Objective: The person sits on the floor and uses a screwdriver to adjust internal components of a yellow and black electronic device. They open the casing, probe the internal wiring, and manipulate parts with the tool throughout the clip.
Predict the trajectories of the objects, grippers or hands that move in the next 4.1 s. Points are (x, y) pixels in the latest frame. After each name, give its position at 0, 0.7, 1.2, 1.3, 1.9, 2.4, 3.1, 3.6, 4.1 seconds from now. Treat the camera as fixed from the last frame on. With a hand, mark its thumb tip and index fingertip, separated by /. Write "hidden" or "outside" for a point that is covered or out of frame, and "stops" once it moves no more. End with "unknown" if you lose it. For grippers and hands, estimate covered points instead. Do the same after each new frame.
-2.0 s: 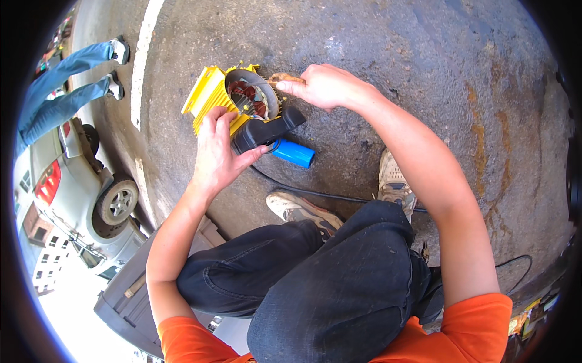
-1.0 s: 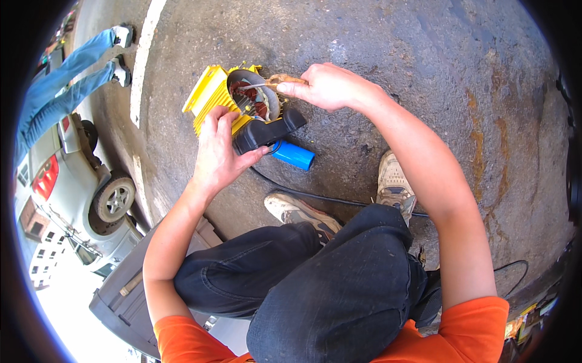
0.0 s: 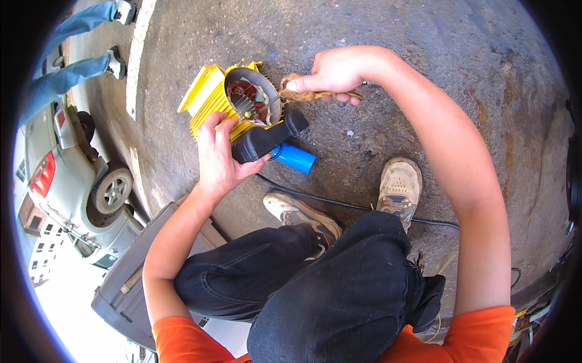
yellow motor housing with black terminal box: (237, 108) (236, 110) (233, 127) (233, 132) (233, 152) stops
worn orange air blow gun with thin metal nozzle: (298, 90) (300, 91) (299, 109) (294, 118) (272, 145) (265, 144) (263, 139) (267, 147) (269, 145)
right hand: (289, 88)/(336, 96) (295, 91)/(341, 102) (291, 117)/(339, 125) (287, 126)/(336, 130) (268, 156)/(316, 157) (263, 151)/(309, 157) (258, 145)/(300, 156) (262, 144)/(296, 160) (264, 146)/(295, 160)

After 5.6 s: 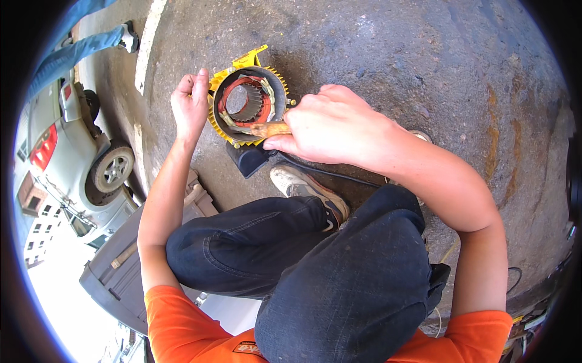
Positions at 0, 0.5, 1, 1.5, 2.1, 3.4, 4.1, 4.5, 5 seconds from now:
worn orange air blow gun with thin metal nozzle: (271, 130) (261, 124) (285, 138) (273, 82) (287, 79) (277, 103) (284, 112) (288, 105) (293, 102)
right hand: (273, 146)/(308, 135) (263, 142)/(303, 130) (291, 157)/(322, 145) (273, 100)/(311, 98) (283, 96)/(324, 93) (278, 120)/(317, 120) (285, 127)/(321, 126) (288, 123)/(322, 123) (294, 117)/(327, 121)

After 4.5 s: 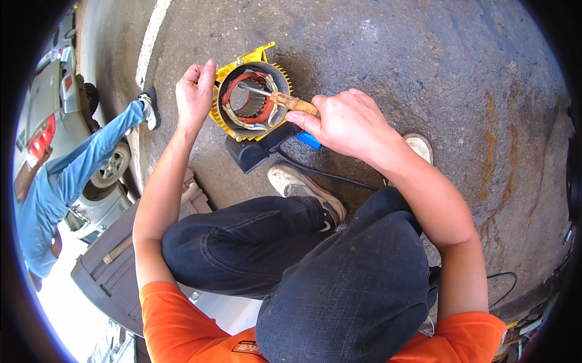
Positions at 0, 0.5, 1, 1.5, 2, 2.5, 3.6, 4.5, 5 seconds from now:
worn orange air blow gun with thin metal nozzle: (291, 103) (296, 100) (306, 107) (306, 101) (295, 114) (293, 109) (274, 104) (253, 97) (257, 106)
left hand: (213, 63)/(213, 80) (213, 62)/(212, 78) (214, 61)/(213, 78) (216, 61)/(213, 78) (217, 61)/(213, 78) (214, 64)/(214, 80) (210, 75)/(211, 91) (216, 73)/(214, 88) (218, 71)/(215, 84)
right hand: (291, 120)/(323, 122) (297, 114)/(328, 120) (307, 121)/(338, 123) (304, 118)/(339, 116) (294, 125)/(333, 125) (291, 121)/(330, 126) (268, 112)/(302, 112) (258, 108)/(275, 107) (275, 116)/(278, 110)

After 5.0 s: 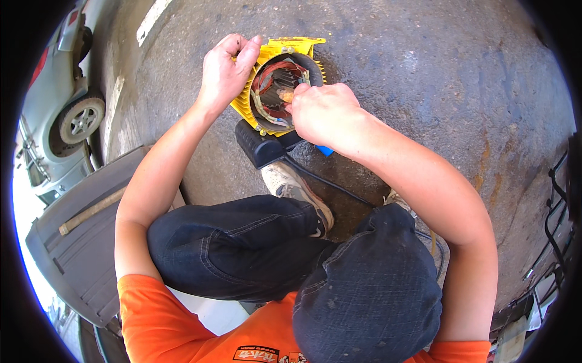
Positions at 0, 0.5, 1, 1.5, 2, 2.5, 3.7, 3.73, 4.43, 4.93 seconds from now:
yellow motor housing with black terminal box: (280, 91) (280, 89) (277, 89) (273, 89) (267, 94) (263, 96) (264, 92) stops
worn orange air blow gun with thin metal nozzle: (286, 95) (279, 98) (278, 100) (280, 96) (285, 83) (283, 91) (308, 98) (308, 98) (294, 97) (289, 92)
left hand: (260, 43)/(247, 56) (261, 36)/(248, 51) (257, 34)/(244, 47) (248, 36)/(239, 53) (232, 49)/(228, 69) (222, 52)/(221, 71) (224, 47)/(224, 66) (224, 47)/(224, 66) (225, 47)/(224, 66) (231, 42)/(228, 62)
right hand: (305, 111)/(306, 106) (298, 111)/(300, 101) (295, 111)/(300, 104) (295, 110)/(299, 106) (282, 90)/(305, 115) (281, 86)/(287, 118) (310, 103)/(323, 143) (310, 101)/(322, 141) (291, 104)/(307, 136) (291, 85)/(287, 116)

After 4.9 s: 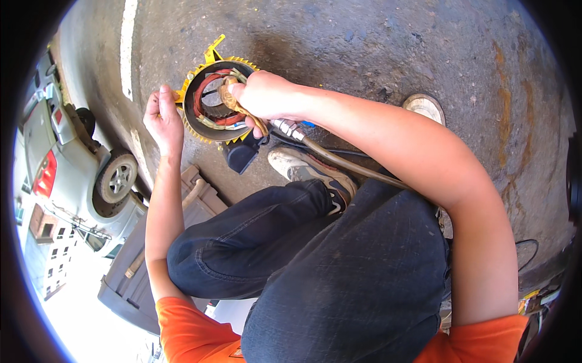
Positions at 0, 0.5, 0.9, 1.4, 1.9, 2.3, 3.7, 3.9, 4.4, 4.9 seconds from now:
worn orange air blow gun with thin metal nozzle: (231, 96) (248, 97) (224, 114) (245, 110) (220, 105) (229, 95) (287, 114) (295, 118) (286, 109) (292, 116)
left hand: (165, 86)/(176, 99) (163, 78)/(174, 91) (164, 77)/(175, 89) (162, 77)/(174, 90) (167, 76)/(177, 87) (174, 66)/(180, 81) (176, 65)/(179, 79) stops
right hand: (229, 90)/(242, 117) (254, 83)/(260, 114) (250, 126)/(249, 123) (274, 119)/(283, 105) (234, 117)/(248, 112) (236, 110)/(257, 103) (296, 131)/(335, 131) (304, 138)/(343, 136) (297, 132)/(338, 129) (300, 133)/(339, 129)

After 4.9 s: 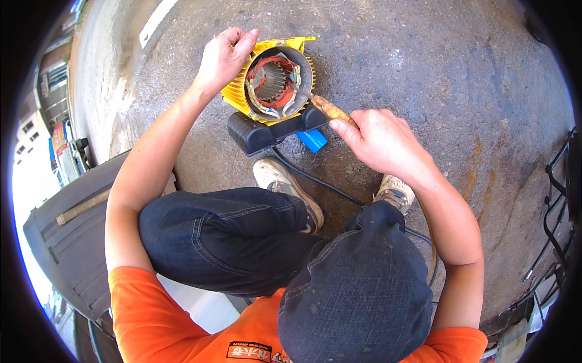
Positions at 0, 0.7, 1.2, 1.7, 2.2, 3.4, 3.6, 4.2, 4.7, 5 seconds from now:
worn orange air blow gun with thin metal nozzle: (331, 111) (318, 99) (305, 104) (325, 136) (329, 127) (326, 108) (326, 107) (326, 93) (309, 104) (305, 92)
right hand: (337, 122)/(359, 136) (326, 117)/(347, 122) (314, 125)/(336, 131) (336, 151)/(357, 154) (340, 143)/(359, 150) (331, 119)/(355, 134) (332, 117)/(356, 132) (333, 108)/(354, 117) (320, 123)/(340, 125) (312, 106)/(339, 119)

